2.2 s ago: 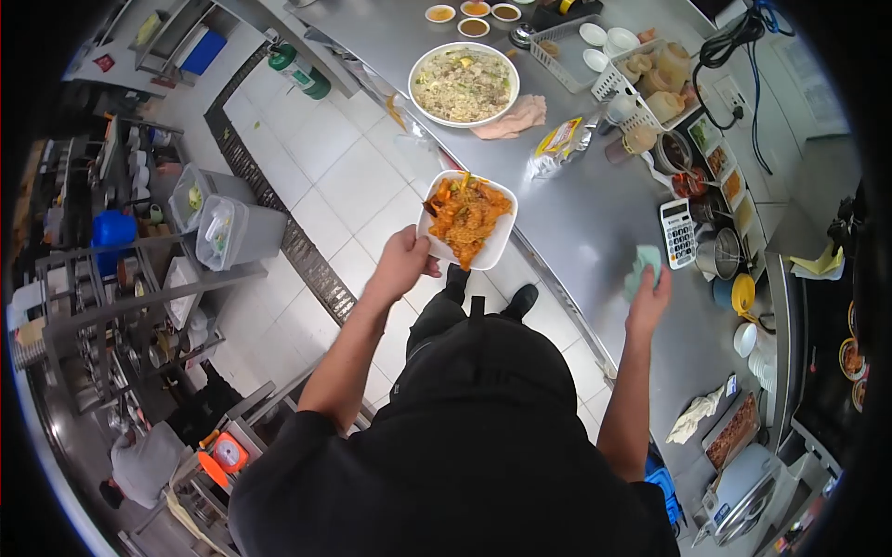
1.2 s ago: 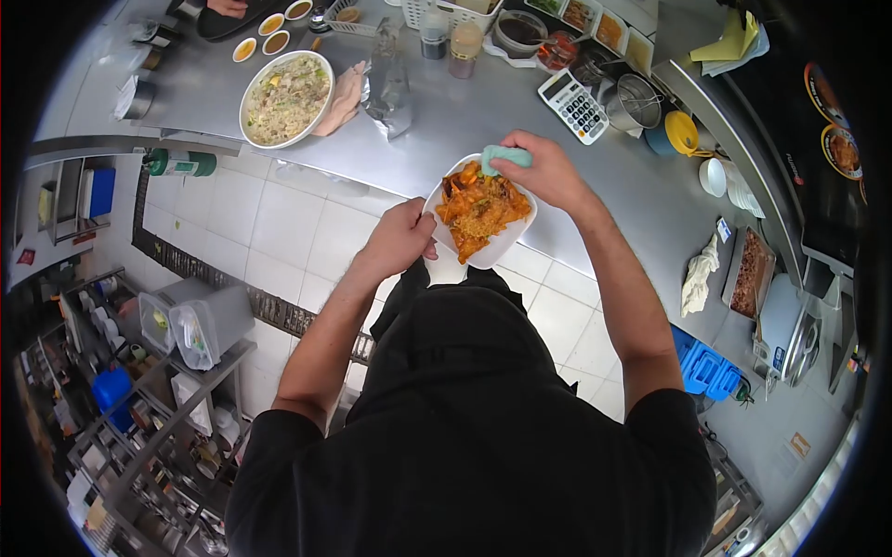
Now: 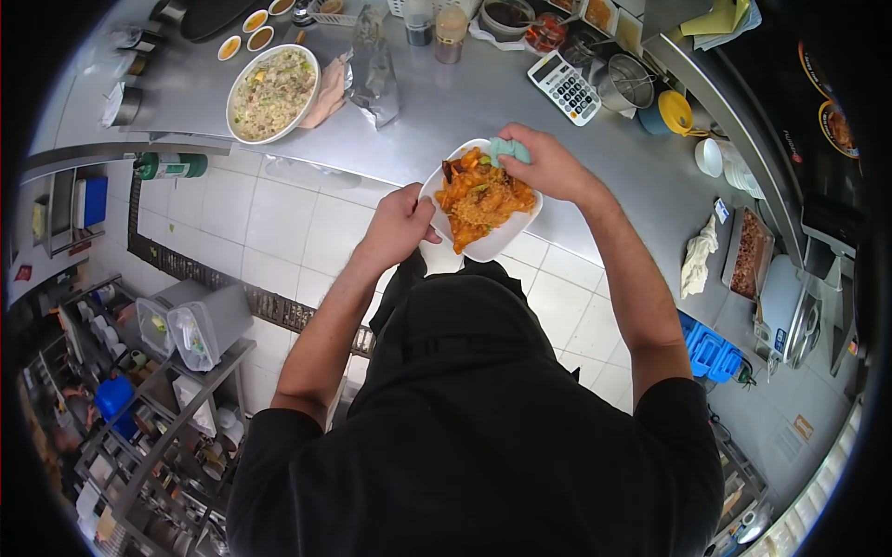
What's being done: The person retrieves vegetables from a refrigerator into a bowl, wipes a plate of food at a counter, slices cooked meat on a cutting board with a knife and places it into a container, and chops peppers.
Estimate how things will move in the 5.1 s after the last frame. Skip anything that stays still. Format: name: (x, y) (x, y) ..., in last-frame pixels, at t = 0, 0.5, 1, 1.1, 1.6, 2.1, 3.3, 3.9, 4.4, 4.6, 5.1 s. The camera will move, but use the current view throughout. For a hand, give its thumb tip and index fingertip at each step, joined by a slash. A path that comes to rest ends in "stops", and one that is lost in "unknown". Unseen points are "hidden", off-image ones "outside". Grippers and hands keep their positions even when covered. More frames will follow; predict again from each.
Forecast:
white square dish of orange food: (481, 199) (486, 200) (487, 197) (484, 194) (486, 195) (481, 190) (468, 165) (470, 169) (472, 162) (475, 156) (467, 159)
small mint-green wiping cloth: (507, 152) (520, 156) (537, 156) (542, 155) (520, 137) (522, 163) (553, 150) (534, 149) (536, 173) (528, 179) (546, 196)
left hand: (430, 198)/(437, 208) (436, 196)/(438, 208) (437, 194)/(438, 206) (434, 192)/(435, 205) (434, 185)/(436, 195) (431, 184)/(435, 194) (418, 168)/(427, 173) (419, 167)/(426, 172) (428, 169)/(434, 182) stops
right hand: (501, 159)/(500, 146) (514, 164)/(511, 151) (533, 155)/(529, 146) (541, 152)/(539, 142) (533, 153)/(512, 141) (539, 173)/(520, 159) (564, 158)/(564, 138) (523, 151)/(519, 150) (525, 160)/(527, 162) (519, 166)/(523, 170) (537, 187)/(548, 184)

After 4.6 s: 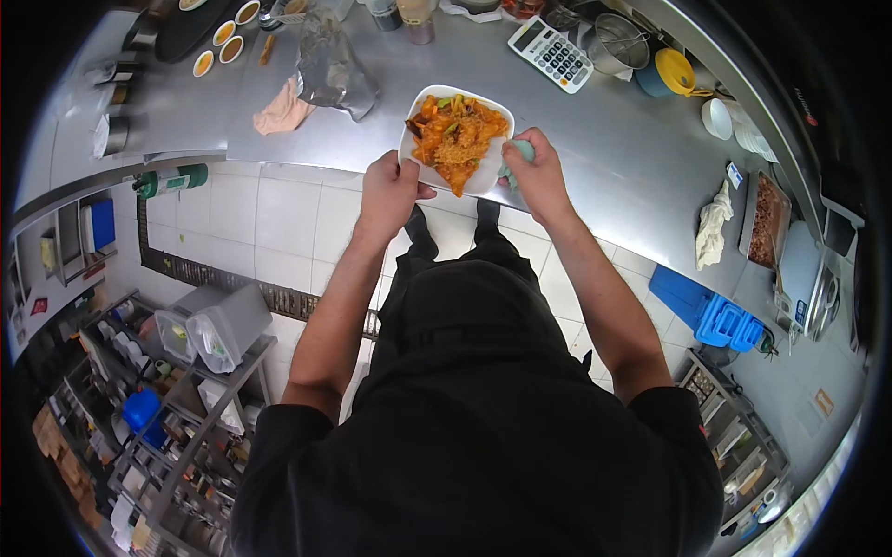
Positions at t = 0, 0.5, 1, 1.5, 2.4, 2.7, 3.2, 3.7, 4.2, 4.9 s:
white square dish of orange food: (456, 139) (451, 142) (439, 139) (437, 140) (438, 141) (430, 143) (416, 145) (344, 192) (323, 196) (104, 211)
small mint-green wiping cloth: (516, 157) (539, 173) (535, 112) (531, 115) (464, 189) (474, 173) (535, 171) (482, 175) (431, 190) (541, 127)
left hand: (410, 160)/(422, 166) (412, 155)/(418, 164) (382, 139)/(388, 141) (426, 176)/(435, 175) (451, 183)/(460, 179) (449, 180)/(459, 173) (441, 182)/(453, 180) (382, 227)/(396, 218) (368, 229)/(383, 223) (213, 166)/(226, 156)
right hand: (504, 145)/(510, 148) (528, 165)/(540, 160) (541, 123)/(549, 96) (537, 120)/(550, 107) (472, 207)/(463, 179) (489, 194)/(472, 164) (545, 187)/(532, 160) (479, 179)/(481, 161) (416, 184)/(422, 186) (537, 118)/(549, 115)

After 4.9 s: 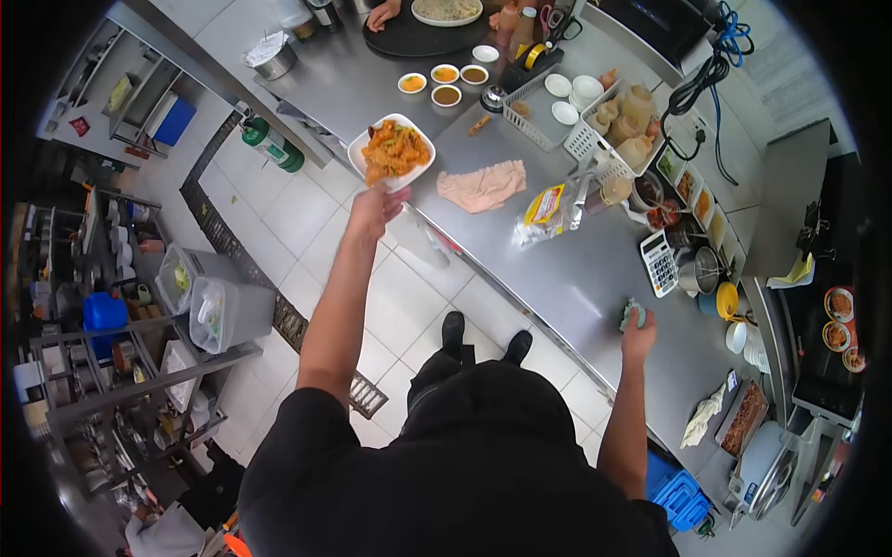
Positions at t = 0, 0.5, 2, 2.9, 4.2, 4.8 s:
white square dish of orange food: (392, 152) (434, 113) (451, 485) hidden hidden hidden
left hand: (383, 184)/(395, 185) (385, 141)/(398, 146) (491, 529)/(493, 527) outside outside outside
right hand: (635, 308)/(640, 308) (645, 304)/(654, 303) (447, 498)/(424, 500) outside outside outside

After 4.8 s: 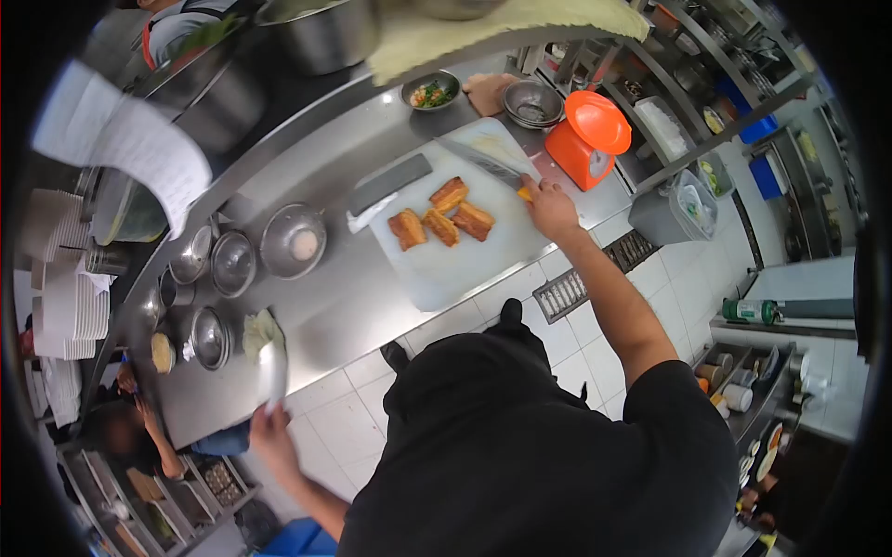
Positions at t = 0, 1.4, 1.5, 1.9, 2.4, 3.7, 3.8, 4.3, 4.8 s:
empty white square bowl: (272, 376) (348, 306) stops
long knife with yellow handle: (502, 173) (581, 216) (577, 212) (534, 217) (497, 207) (533, 217) (536, 219) (507, 196) (529, 176)
browned pork belly piece: (449, 194) (450, 193) (473, 197) (489, 204) (491, 201) (494, 198) (495, 197) (495, 199) (494, 164)
left hand: (276, 408)/(274, 404) (462, 205)/(447, 185) (485, 209)/(470, 188) (497, 216)/(481, 195) (493, 217)/(481, 199) (501, 207)/(487, 186) (501, 207)/(487, 187) (499, 209)/(481, 186) (494, 182)/(478, 165)
right hand: (532, 202)/(528, 176) (602, 242)/(608, 235) (597, 238)/(605, 231) (560, 241)/(571, 234) (518, 235)/(529, 226) (553, 241)/(564, 233) (558, 244)/(569, 235) (531, 226)/(541, 217) (545, 207)/(554, 196)

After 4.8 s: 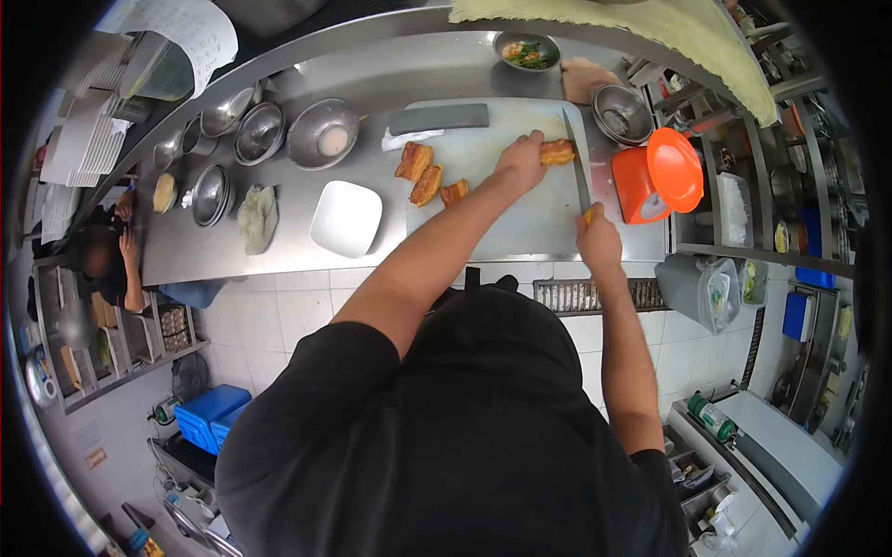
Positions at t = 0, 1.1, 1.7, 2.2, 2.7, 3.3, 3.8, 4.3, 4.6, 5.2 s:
long knife with yellow handle: (581, 181) (569, 257) (567, 243) (573, 255) (606, 290) (589, 307) (556, 257) (534, 229) (535, 220) (525, 232)
browned pork belly piece: (456, 194) (514, 198) (525, 203) (478, 219) (464, 218) (529, 206) stops
left hand: (543, 169)/(536, 144) (521, 216)/(502, 190) (519, 225)/(517, 179) (479, 238)/(472, 207) (465, 237)/(458, 204) (527, 223)/(526, 188) (519, 226)/(515, 192) (517, 221)/(515, 193) (516, 223)/(512, 194) (511, 225)/(509, 198)
right hand: (579, 219)/(594, 214) (571, 294)/(585, 295) (567, 285)/(583, 287) (575, 300)/(588, 300) (591, 314)/(592, 324) (586, 350)/(597, 349) (564, 305)/(578, 305) (539, 271)/(555, 272) (540, 263)/(556, 263) (529, 275)/(544, 272)

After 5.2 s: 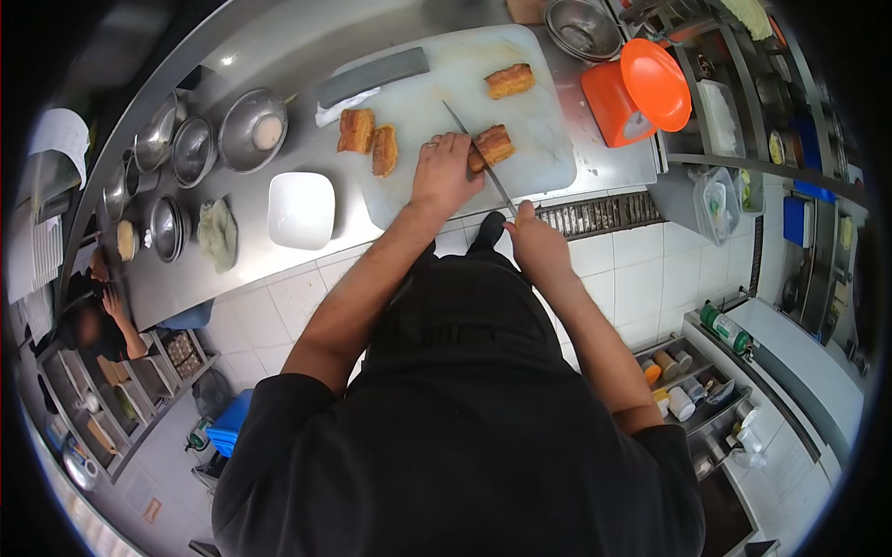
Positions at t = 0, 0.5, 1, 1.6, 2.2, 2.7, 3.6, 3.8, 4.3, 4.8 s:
long knife with yellow handle: (495, 178) (523, 178) (508, 157) (553, 188) (562, 199) (556, 215) (522, 207) (510, 205) (470, 164) (493, 203)
browned pork belly piece: (489, 149) (493, 147) (495, 145) (500, 143) (521, 136) (531, 131) stops
browned pork belly piece: (357, 131) (357, 131) (357, 131) (357, 131) (357, 131) (358, 127) (471, 166) stops
left hand: (477, 174)/(468, 145) (493, 168)/(479, 130) (496, 161)/(489, 130) (508, 166)/(499, 119) (511, 158)/(505, 124) (377, 131)/(345, 121) (475, 182)/(459, 149) (468, 190)/(453, 155) (465, 188)/(456, 156) (456, 191)/(448, 159)
right hand: (508, 225)/(525, 219) (537, 233)/(555, 228) (525, 204)/(541, 197) (564, 238)/(582, 234) (562, 240)/(577, 234) (560, 254)/(577, 250) (538, 259)/(556, 256) (530, 255)/(548, 251) (492, 211)/(508, 205) (513, 253)/(533, 246)

